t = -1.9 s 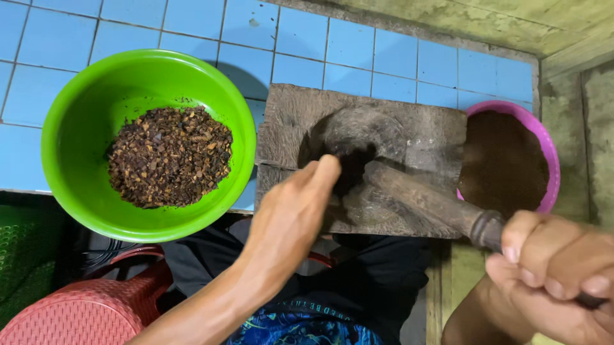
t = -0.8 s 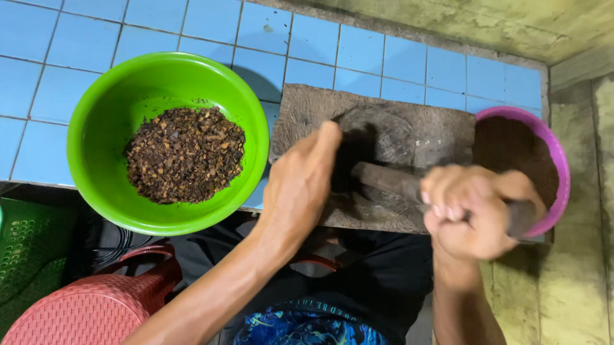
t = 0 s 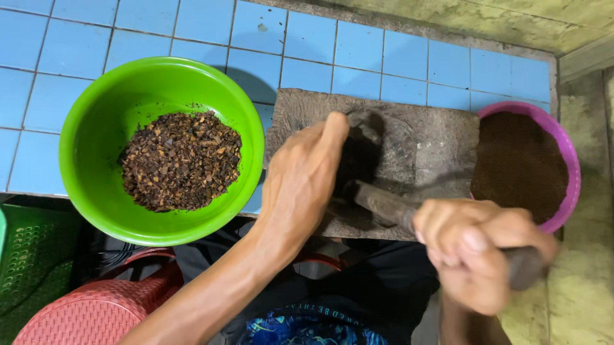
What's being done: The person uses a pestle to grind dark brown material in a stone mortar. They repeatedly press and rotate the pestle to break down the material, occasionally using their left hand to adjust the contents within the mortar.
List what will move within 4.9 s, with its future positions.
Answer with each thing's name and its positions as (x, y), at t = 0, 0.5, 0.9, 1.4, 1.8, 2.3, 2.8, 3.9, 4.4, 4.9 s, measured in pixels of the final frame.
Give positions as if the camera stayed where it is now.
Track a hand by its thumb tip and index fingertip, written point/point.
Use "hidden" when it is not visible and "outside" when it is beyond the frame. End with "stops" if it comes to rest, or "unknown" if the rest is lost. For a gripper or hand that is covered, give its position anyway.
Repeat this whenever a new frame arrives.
long dark pestle: (418, 219) (415, 212) (458, 223) (472, 225) (404, 183) (484, 218) (428, 211) (417, 195) (440, 211) (474, 223)
left hand: (335, 155)/(330, 154) (336, 161)/(337, 161) (332, 183)/(327, 185) (343, 169)/(336, 169) (317, 159)/(312, 158) (355, 171)/(353, 167) (336, 173)/(332, 172) (323, 162)/(322, 160) (322, 163)/(320, 163) (339, 161)/(333, 161)
right hand: (469, 232)/(471, 260) (466, 227)/(463, 254) (537, 253)/(539, 266) (565, 253)/(575, 275) (443, 160)/(450, 196) (585, 243)/(590, 259) (490, 215)/(484, 238) (468, 195)/(459, 228) (510, 236)/(511, 256) (589, 269)/(562, 286)

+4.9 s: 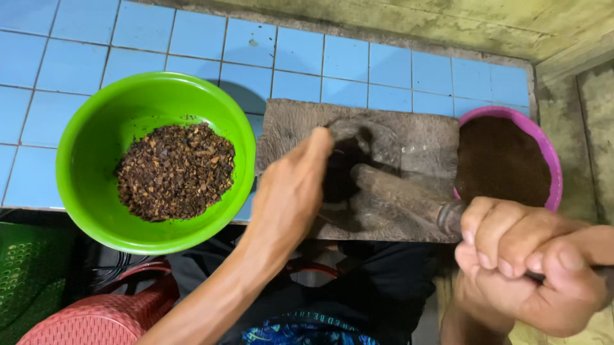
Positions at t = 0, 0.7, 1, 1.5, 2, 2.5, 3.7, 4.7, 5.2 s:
long dark pestle: (449, 217) (456, 205) (404, 179) (407, 187) (478, 232) (476, 242) (467, 245) (458, 242) (439, 212)
small metal spoon: hidden hidden hidden hidden (335, 177) hidden (353, 162) (346, 170) (324, 175)
left hand: (324, 164)/(319, 164) (326, 172)/(325, 170) (311, 157)/(310, 158) (330, 168)/(340, 153) (335, 175)/(353, 163) (332, 202)/(373, 176) (340, 164)/(359, 153) (324, 180)/(352, 156) (303, 190)/(329, 162)
right hand: (549, 252)/(528, 271) (569, 223)/(537, 260) (451, 173)/(451, 204) (457, 178)/(456, 205) (613, 271)/(581, 283) (596, 282)/(570, 295) (591, 305)/(553, 312) (572, 296)/(544, 307) (552, 223)/(536, 246)

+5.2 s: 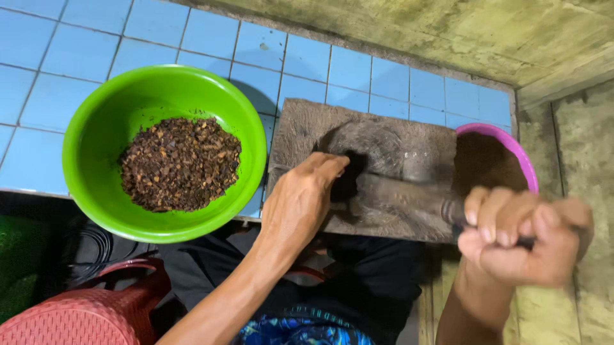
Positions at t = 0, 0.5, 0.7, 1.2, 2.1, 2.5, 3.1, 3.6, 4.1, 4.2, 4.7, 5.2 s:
long dark pestle: (447, 209) (395, 186) (414, 196) (400, 175) (404, 188) (426, 215) (408, 210) (423, 198) (416, 213) (423, 208) (400, 164) (444, 171)
small metal spoon: (341, 172) (334, 167) (333, 169) (333, 165) (335, 163) (341, 164) hidden hidden hidden (339, 175) (329, 161) hidden
left hand: (321, 185)/(346, 162) (317, 178)/(340, 152) (318, 173)/(340, 152) (318, 173)/(339, 148) (321, 176)/(340, 151) (334, 167)/(346, 155) (346, 168)/(355, 158) (335, 193)/(348, 174) (344, 181)/(355, 160) (338, 181)/(348, 162) (322, 167)/(336, 146) (321, 165)/(332, 144)
right hand: (545, 218)/(531, 238) (434, 164)/(434, 204) (471, 179)/(461, 209) (444, 154)/(444, 184) (462, 195)/(455, 213) (468, 235)/(483, 250) (449, 225)/(457, 247) (469, 210)/(471, 228) (462, 225)/(460, 251) (470, 223)/(466, 250) (431, 141)/(431, 153) (530, 178)/(526, 167)

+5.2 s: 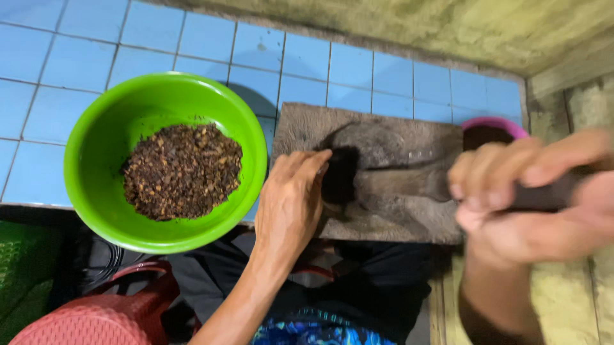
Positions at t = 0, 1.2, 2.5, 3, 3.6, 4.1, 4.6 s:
long dark pestle: (443, 184) (431, 212) (414, 198) (470, 231) (473, 226) (444, 199) (438, 211)
small metal spoon: hidden (344, 195) (334, 176) hidden hidden (333, 174) hidden
left hand: (318, 175)/(328, 153) (329, 205)/(347, 184) (315, 190)/(344, 162) (342, 190)/(365, 172) (334, 191)/(351, 165) (315, 182)/(341, 156) (316, 184)/(338, 158)
right hand: (536, 192)/(531, 180) (493, 220)/(479, 231) (457, 192)/(452, 212) (609, 283)/(562, 274) (584, 272)/(546, 267) (517, 197)/(506, 211) (547, 224)/(512, 235)

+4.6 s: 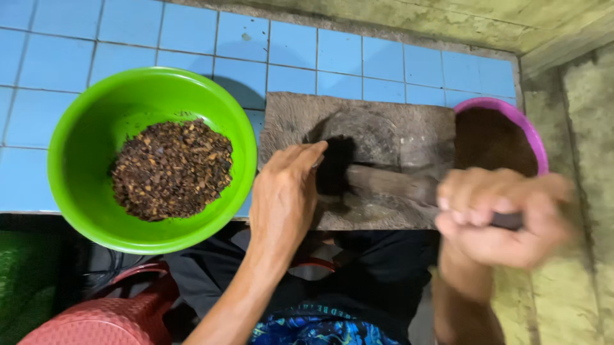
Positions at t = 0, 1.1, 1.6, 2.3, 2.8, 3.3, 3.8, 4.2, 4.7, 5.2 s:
long dark pestle: (428, 191) (475, 230) (471, 233) (458, 221) (380, 166) (435, 193) (433, 196) (449, 204) (480, 223) (452, 224)
small metal spoon: hidden (338, 194) (353, 174) (336, 170) (304, 155) (309, 162) (320, 157) (327, 176) (328, 171) (330, 165)
left hand: (303, 170)/(324, 142) (327, 195)/(346, 176) (343, 175)/(359, 162) (328, 174)/(340, 159) (293, 168)/(313, 139) (296, 170)/(315, 143) (313, 158)/(326, 141) (319, 185)/(333, 166) (332, 172)/(347, 155) (317, 183)/(338, 157)
right hand: (539, 197)/(504, 211) (585, 326)/(553, 303) (548, 304)/(544, 304) (587, 282)/(548, 275) (431, 164)/(417, 182) (562, 220)/(518, 228) (539, 218)/(505, 223) (538, 234)/(514, 235) (612, 296)/(563, 286) (575, 294)/(513, 287)

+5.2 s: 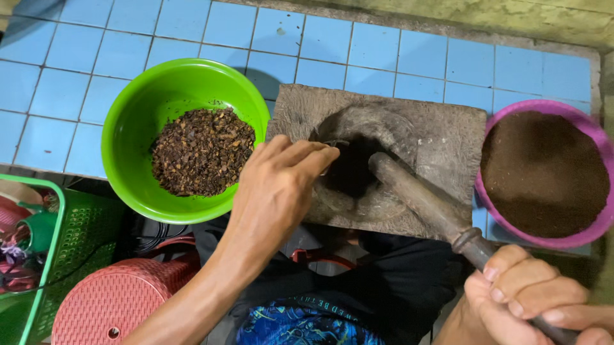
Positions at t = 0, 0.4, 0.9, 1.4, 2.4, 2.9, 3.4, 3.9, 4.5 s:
small metal spoon: (326, 158) (330, 165) (335, 174) (314, 160) (340, 160) (356, 164) (319, 170) (329, 186) (334, 162)
left hand: (311, 175)/(336, 151) (314, 183)/(335, 162) (323, 176)/(343, 167) (302, 165)/(324, 154) (337, 158)/(350, 151) (351, 158)/(364, 149) (315, 166)/(330, 152) (328, 187)/(334, 170) (335, 161)/(342, 150)
right hand: (598, 340)/(523, 318) (594, 334)/(526, 317) (593, 340)/(520, 321) (593, 341)/(519, 321) (589, 341)/(519, 320) (590, 325)/(567, 313) (601, 341)/(546, 314) outside/(518, 321) outside/(536, 321)

